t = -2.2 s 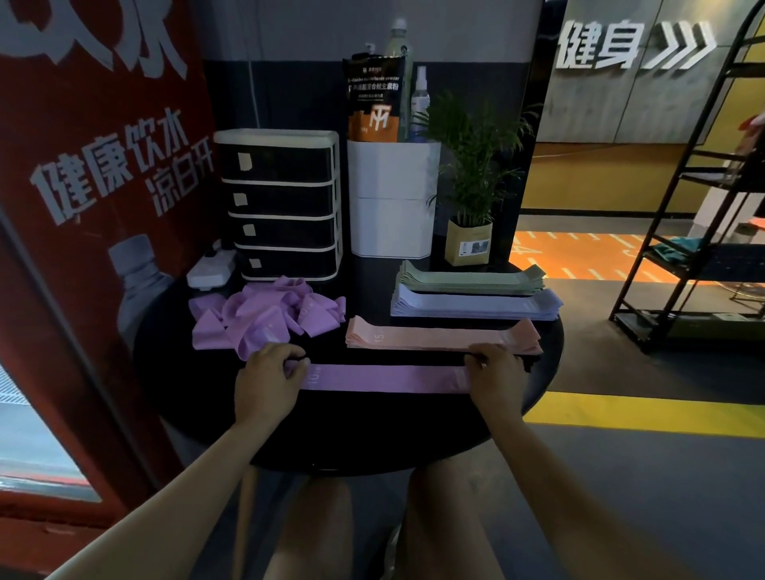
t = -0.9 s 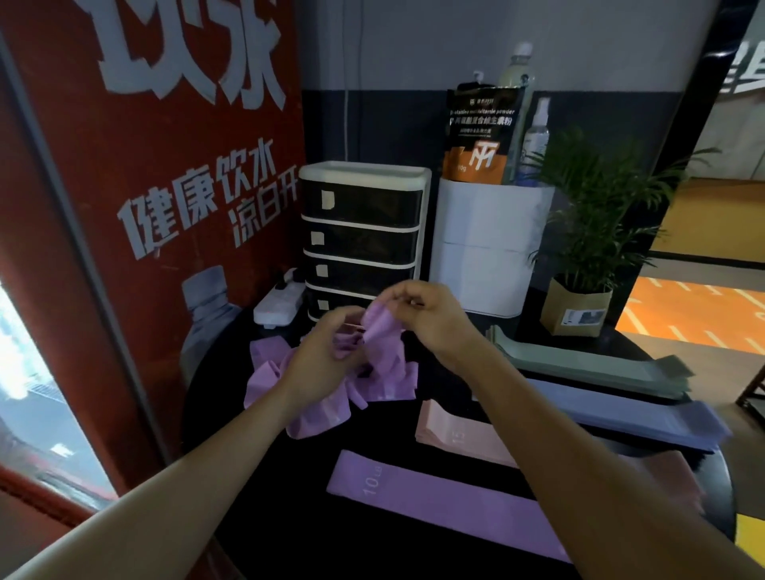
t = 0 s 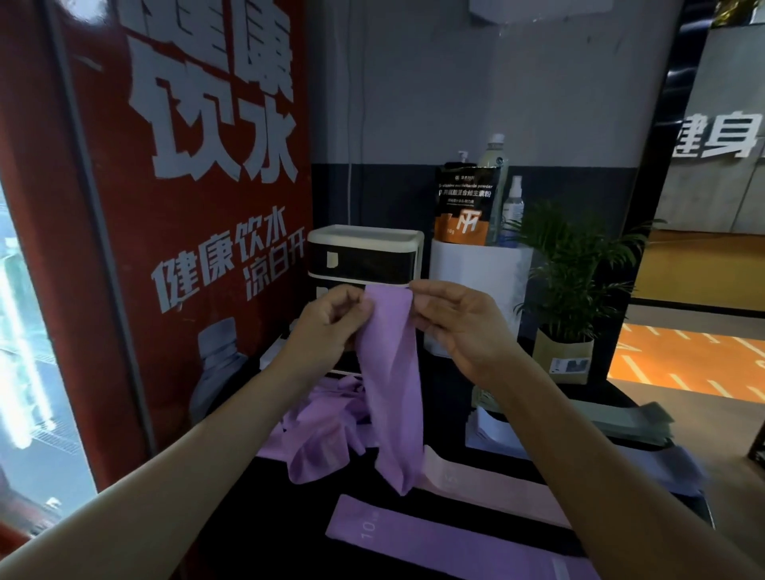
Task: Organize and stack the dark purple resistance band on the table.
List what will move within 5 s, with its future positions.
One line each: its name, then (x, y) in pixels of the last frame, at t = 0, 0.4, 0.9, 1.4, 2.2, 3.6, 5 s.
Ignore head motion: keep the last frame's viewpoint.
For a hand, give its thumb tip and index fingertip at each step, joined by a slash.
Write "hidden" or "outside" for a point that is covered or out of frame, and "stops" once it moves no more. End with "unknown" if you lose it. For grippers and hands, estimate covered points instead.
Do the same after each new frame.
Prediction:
purple resistance band: (392, 377) (366, 371) (398, 378) (380, 406) (401, 420) (427, 429) (453, 549)
left hand: (369, 303)/(377, 312) (377, 279)/(386, 268) (396, 354)/(401, 350) (393, 321)/(401, 325) (417, 319)/(433, 330) (370, 440)/(357, 437) (348, 509)/(340, 499)
right hand: (416, 300)/(407, 285) (386, 356)/(388, 337) (401, 307)/(404, 310) (390, 340)/(394, 332) (428, 305)/(427, 303) (556, 379)/(548, 396) (601, 557)/(601, 572)

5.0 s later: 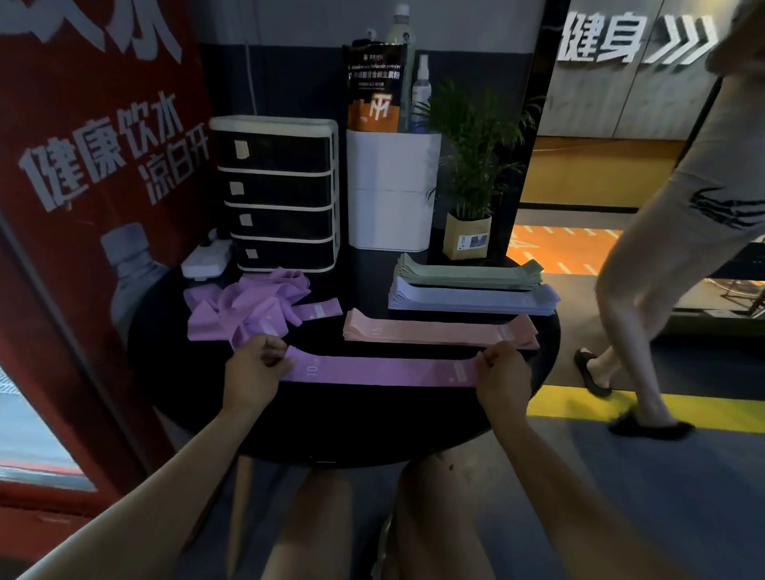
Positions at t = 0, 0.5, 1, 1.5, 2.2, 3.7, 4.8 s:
purple resistance band: (305, 311) (305, 311) (305, 311) (301, 307) (293, 280) (335, 227) (385, 361)
left hand: (292, 362)/(283, 354) (286, 359)/(283, 347) (287, 322)/(289, 318) (289, 316)/(287, 293) (262, 297)/(262, 299) (312, 277)/(309, 271) (284, 334)/(278, 339)
right hand: (485, 355)/(485, 365) (489, 360)/(485, 354) (417, 313)/(417, 304) (338, 292)/(340, 293) (320, 253)/(320, 252) (413, 170)/(411, 167) (490, 352)/(488, 355)

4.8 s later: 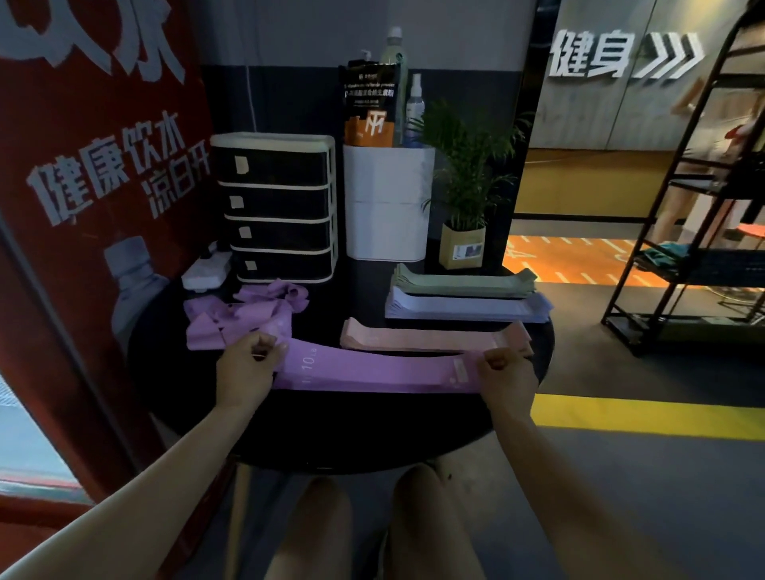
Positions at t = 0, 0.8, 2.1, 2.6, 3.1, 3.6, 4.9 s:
purple resistance band: (380, 367) (378, 378) (360, 377) (377, 379) stops
purple resistance band: hidden hidden (252, 326) (255, 321) (254, 302) (246, 250) (310, 241)
left hand: (282, 343)/(276, 348) (288, 364)/(280, 366) (283, 352)/(282, 352) (241, 337)/(239, 318) (226, 304)/(229, 306) (196, 204)/(201, 202) (245, 108)/(245, 99)
right hand: (484, 358)/(483, 362) (484, 371)/(479, 367) (344, 364)/(349, 346) (277, 329)/(277, 315) (268, 282)/(270, 283) (280, 220)/(282, 226) (264, 128)/(266, 128)

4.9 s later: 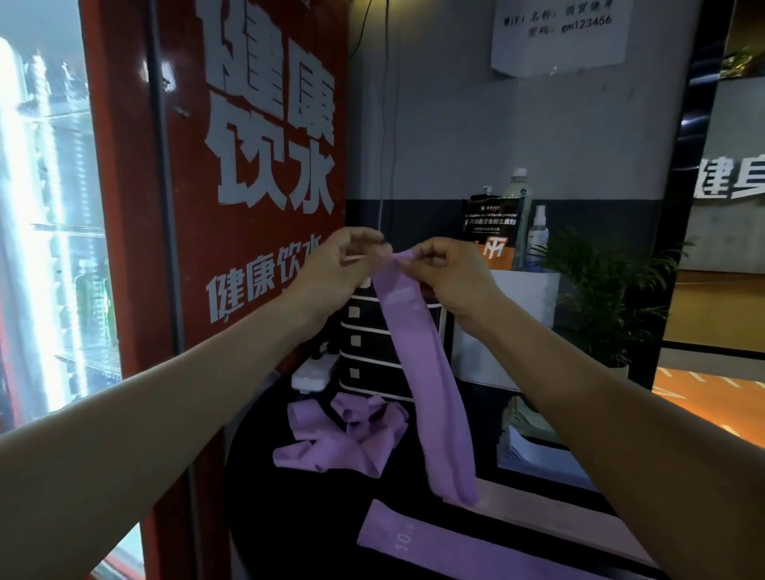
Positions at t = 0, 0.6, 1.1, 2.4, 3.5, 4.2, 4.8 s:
purple resistance band: (430, 377) (420, 386) (460, 380) (495, 491) (505, 544) (495, 569) (476, 567)
left hand: (387, 245)/(388, 237) (425, 279)/(426, 271) (481, 354)/(476, 322) (381, 447)/(377, 473) (382, 481)/(371, 492) (380, 508)/(368, 518) (378, 508)/(367, 512)
right hand: (400, 261)/(401, 261) (429, 268)/(429, 270) (483, 251)/(487, 258) (631, 469)/(628, 474) (659, 560)/(676, 572) outside (468, 569)/(468, 526)

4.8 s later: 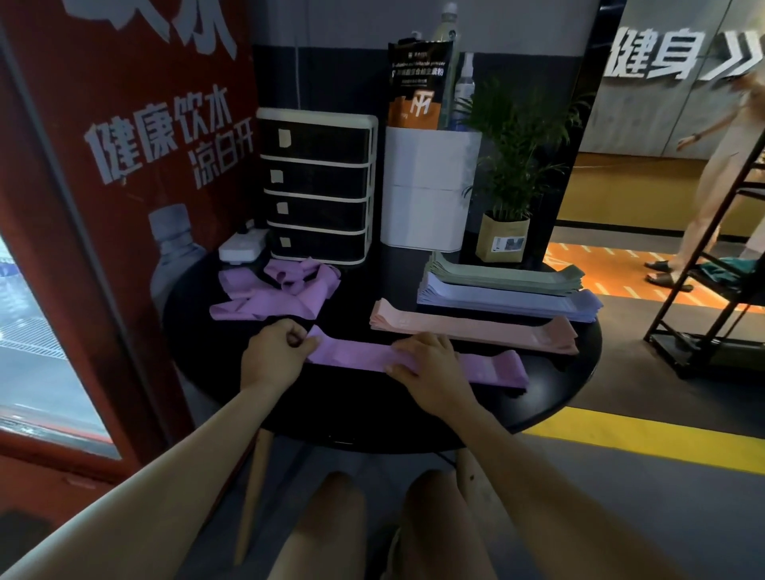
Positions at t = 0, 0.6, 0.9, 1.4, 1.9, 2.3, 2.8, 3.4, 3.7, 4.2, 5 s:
purple resistance band: (299, 299) (299, 299) (299, 299) (302, 295) (282, 233) (291, 201) (297, 190) (312, 202) (289, 213) (270, 212) (313, 230)
left hand: (315, 335)/(305, 339) (310, 338)/(311, 334) (290, 316)/(292, 306) (282, 315)/(289, 298) (256, 213)/(253, 232) (250, 181)/(252, 196) (260, 142)/(269, 164) (231, 150)/(251, 161) (256, 155)/(266, 128) (258, 128)/(261, 116) (324, 135)/(333, 137)
right hand: (389, 363)/(390, 338) (389, 363)/(391, 349) (367, 318)/(364, 308) (326, 297)/(311, 283) (318, 205)/(318, 210) (335, 155)/(333, 162) (347, 132)/(342, 136) (362, 155)/(356, 162) (331, 151)/(327, 159) (302, 134)/(300, 131) (344, 113)/(335, 112)

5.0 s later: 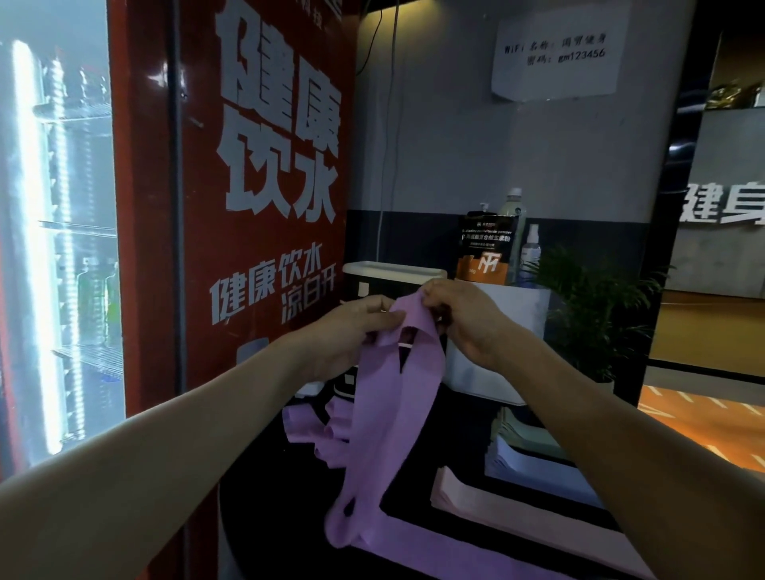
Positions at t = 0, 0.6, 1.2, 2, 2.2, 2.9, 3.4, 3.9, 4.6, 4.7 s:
purple resistance band: (385, 413) (377, 400) (366, 408) (374, 403) (376, 405) (412, 403) (466, 465) (469, 522) (478, 566) (477, 566)
left hand: (403, 315)/(411, 318) (397, 313)/(395, 314) (383, 304)/(386, 302) (378, 290)/(382, 291) (399, 287)/(398, 292) (433, 366)/(437, 339) (381, 497)/(366, 488) (367, 449)/(363, 472) (368, 507)/(356, 519) (369, 509)/(355, 524)
right hand: (423, 299)/(417, 303) (412, 307)/(408, 319) (385, 314)/(399, 307) (401, 313)/(402, 310) (410, 300)/(404, 306) (440, 287)/(437, 293) (601, 431)/(589, 426) (617, 535)/(628, 551) outside outside

